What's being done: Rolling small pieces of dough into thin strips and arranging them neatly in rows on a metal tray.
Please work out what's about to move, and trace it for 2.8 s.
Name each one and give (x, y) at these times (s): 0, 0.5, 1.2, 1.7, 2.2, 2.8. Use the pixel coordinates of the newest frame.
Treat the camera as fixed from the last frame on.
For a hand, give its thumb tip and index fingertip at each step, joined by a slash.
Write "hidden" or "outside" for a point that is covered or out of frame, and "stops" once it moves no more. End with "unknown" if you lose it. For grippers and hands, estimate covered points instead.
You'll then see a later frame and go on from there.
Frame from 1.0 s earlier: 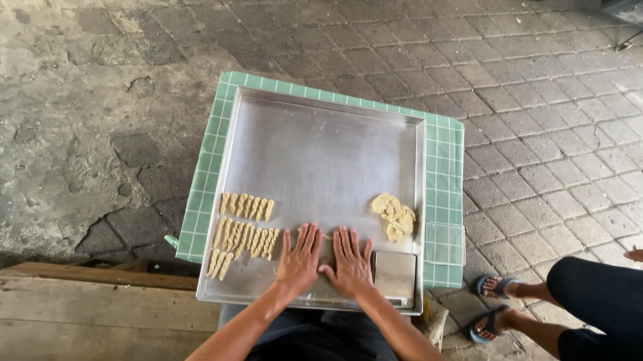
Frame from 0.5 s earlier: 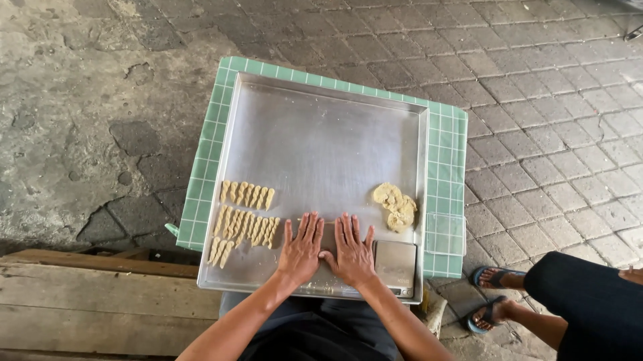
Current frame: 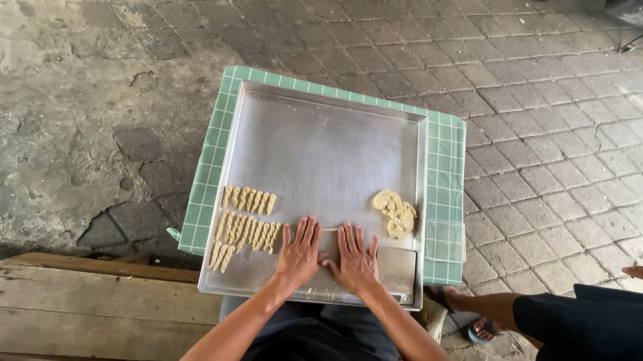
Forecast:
left hand: (324, 261)/(319, 227) (325, 236)/(322, 235) (340, 230)/(341, 224) (345, 228)/(344, 216) (338, 230)/(339, 220) (337, 232)/(340, 219)
right hand: (324, 263)/(340, 230) (340, 242)/(341, 239) (337, 237)/(340, 221) stops

